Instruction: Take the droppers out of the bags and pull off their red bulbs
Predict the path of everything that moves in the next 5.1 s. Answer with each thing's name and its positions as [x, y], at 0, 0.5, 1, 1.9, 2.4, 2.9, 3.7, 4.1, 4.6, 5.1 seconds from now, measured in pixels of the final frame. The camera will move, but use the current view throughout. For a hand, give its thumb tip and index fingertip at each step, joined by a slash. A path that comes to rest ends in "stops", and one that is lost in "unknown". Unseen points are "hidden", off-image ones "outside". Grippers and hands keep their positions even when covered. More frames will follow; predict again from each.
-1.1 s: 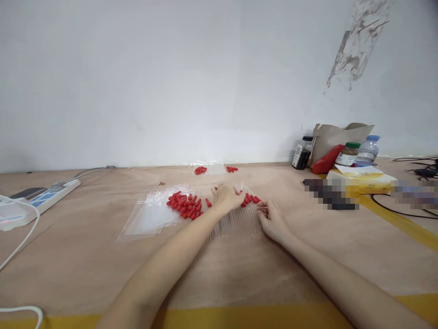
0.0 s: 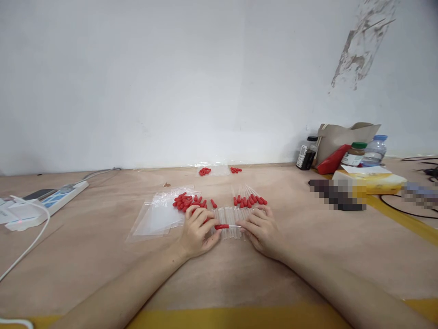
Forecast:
red dropper bulb: [222, 227] [223, 242] [185, 188] hidden hidden hidden hidden hidden hidden hidden
clear dropper tube: [236, 226] [236, 240] [258, 205] hidden hidden hidden hidden hidden hidden hidden
red dropper bulb: [235, 201] [235, 201] [235, 201] [235, 201] [235, 203] [229, 208] [212, 220] [221, 234] [198, 208] [185, 191]
clear dropper tube: hidden hidden hidden hidden hidden hidden [229, 221] [233, 234] [252, 204] hidden
left hand: [221, 230]/[220, 224] [221, 240]/[220, 241] [185, 191]/[190, 188] [224, 194]/[220, 196] [240, 195]/[231, 200] unknown
right hand: [244, 228]/[236, 226] [249, 238]/[247, 241] [262, 206]/[264, 214] [257, 214]/[268, 224] [255, 217]/[262, 222] [258, 212]/[258, 209] [246, 223]/[241, 215] [243, 234]/[240, 237] [262, 211]/[258, 210] [259, 213]/[254, 209]

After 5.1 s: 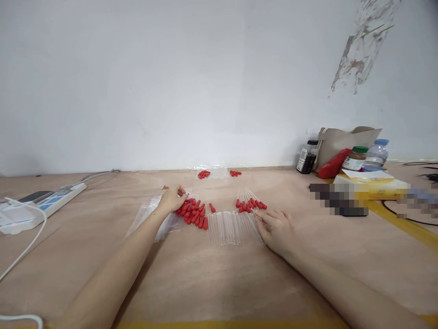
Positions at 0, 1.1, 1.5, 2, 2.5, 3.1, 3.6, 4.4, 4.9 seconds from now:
red dropper bulb: [237, 204] hidden hidden [217, 226] [223, 237] [205, 219] [198, 195] hidden hidden
clear dropper tube: hidden hidden [235, 190] [235, 226] [233, 239] [251, 216] [257, 219] hidden hidden
red dropper bulb: hidden hidden hidden hidden hidden [240, 210] [240, 210] [241, 210] [226, 187]
left hand: [186, 195]/[184, 194] [242, 197]/[234, 204] [240, 197]/[234, 200] [217, 226]/[214, 230] [225, 240]/[225, 235] [200, 221]/[205, 217] [197, 196]/[197, 195] [242, 206]/[237, 209] [222, 190]/[222, 191]
right hand: [259, 218]/[254, 214] [264, 215]/[263, 208] [263, 216]/[261, 209] [252, 224]/[247, 212] [240, 239]/[238, 239] [258, 220]/[254, 220] [261, 219]/[254, 217] [265, 213]/[261, 214] [265, 210]/[263, 205]

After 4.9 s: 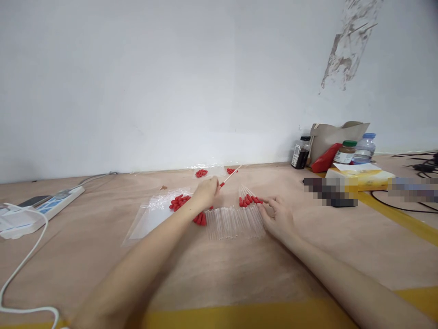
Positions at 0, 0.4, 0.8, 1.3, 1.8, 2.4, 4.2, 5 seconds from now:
red dropper bulb: [222, 185] [210, 222] [220, 232] [221, 244] [216, 243] [171, 188] hidden hidden
clear dropper tube: [232, 175] [227, 221] [230, 233] [231, 243] [232, 239] [257, 207] hidden hidden
clear dropper tube: hidden hidden hidden hidden hidden hidden [236, 184] [226, 216]
left hand: [219, 188]/[219, 189] [206, 225]/[212, 219] [217, 236]/[222, 229] [221, 245]/[217, 245] [213, 243]/[214, 243] [169, 191]/[164, 184] [239, 195]/[234, 191] [208, 220]/[211, 218]
right hand: [260, 205]/[258, 201] [240, 225]/[234, 213] [234, 233]/[230, 230] [235, 243]/[233, 241] [244, 237]/[237, 236] [264, 213]/[255, 207] [259, 212]/[259, 208] [262, 202]/[260, 202]

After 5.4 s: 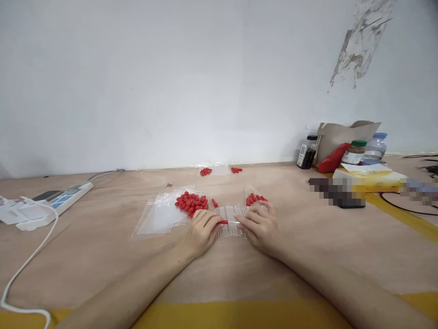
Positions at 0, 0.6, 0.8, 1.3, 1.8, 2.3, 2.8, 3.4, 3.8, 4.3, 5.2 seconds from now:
red dropper bulb: [222, 222] [225, 235] [185, 204] [177, 195] hidden hidden hidden hidden hidden hidden hidden
clear dropper tube: [235, 222] [236, 236] [252, 211] [249, 212] hidden hidden hidden hidden hidden hidden hidden
red dropper bulb: hidden hidden hidden hidden [248, 203] [248, 203] [235, 213] [217, 227] [222, 230] [225, 238] [181, 189]
clear dropper tube: hidden hidden hidden hidden hidden hidden hidden [233, 225] [234, 229] [235, 237] [254, 206]
left hand: [221, 225]/[223, 221] [218, 235]/[218, 236] [188, 207]/[192, 205] [174, 194]/[173, 191] [171, 192]/[171, 190] [250, 199]/[242, 204] [247, 195]/[241, 199] [217, 228]/[216, 228] [222, 232]/[223, 228] [227, 239]/[224, 238] [179, 189]/[177, 188]
right hand: [241, 225]/[236, 218] [248, 237]/[246, 239] [257, 216]/[254, 220] [252, 213]/[247, 212] [247, 217]/[245, 212] [273, 198]/[269, 200] [268, 201]/[265, 202] [242, 230]/[238, 221] [240, 230]/[235, 227] [240, 237]/[239, 237] [260, 210]/[253, 205]

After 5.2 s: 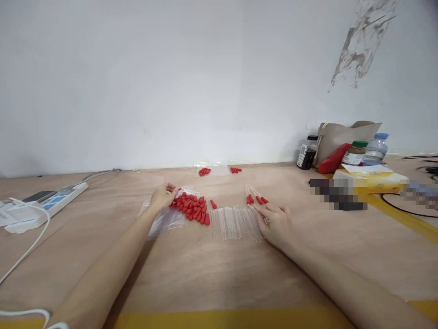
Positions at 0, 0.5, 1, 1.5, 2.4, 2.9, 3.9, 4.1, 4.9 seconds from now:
clear dropper tube: [253, 207] [253, 220] hidden hidden hidden hidden hidden hidden hidden
red dropper bulb: [264, 200] [264, 200] [264, 200] [265, 201] [235, 235] [246, 225] [277, 203] [277, 203] [246, 204]
clear dropper tube: hidden hidden hidden hidden [225, 234] [218, 228] [216, 226] [214, 226] hidden
left hand: [177, 190]/[174, 189] [187, 192]/[187, 190] [214, 223]/[207, 230] [214, 223]/[208, 229] [219, 233]/[220, 233] [211, 229]/[213, 228] [217, 233]/[215, 232] [218, 235]/[217, 229] [211, 229]/[213, 232]
right hand: [260, 212]/[252, 207] [255, 219]/[251, 217] [263, 207]/[261, 204] [259, 193]/[265, 200] [239, 235]/[235, 233] [250, 226]/[248, 227] [275, 209]/[273, 202] [273, 208]/[272, 202] [247, 210]/[242, 203]

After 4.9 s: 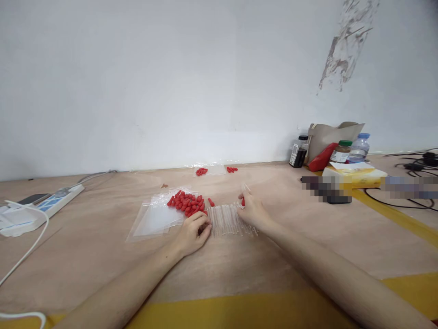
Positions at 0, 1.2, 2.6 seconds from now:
clear dropper tube: hidden [249, 189] [225, 229]
left hand: [210, 225]/[212, 228] [194, 189]/[191, 189] [221, 231]/[225, 230]
right hand: [243, 207]/[239, 200] [251, 193]/[257, 191] [238, 229]/[234, 226]

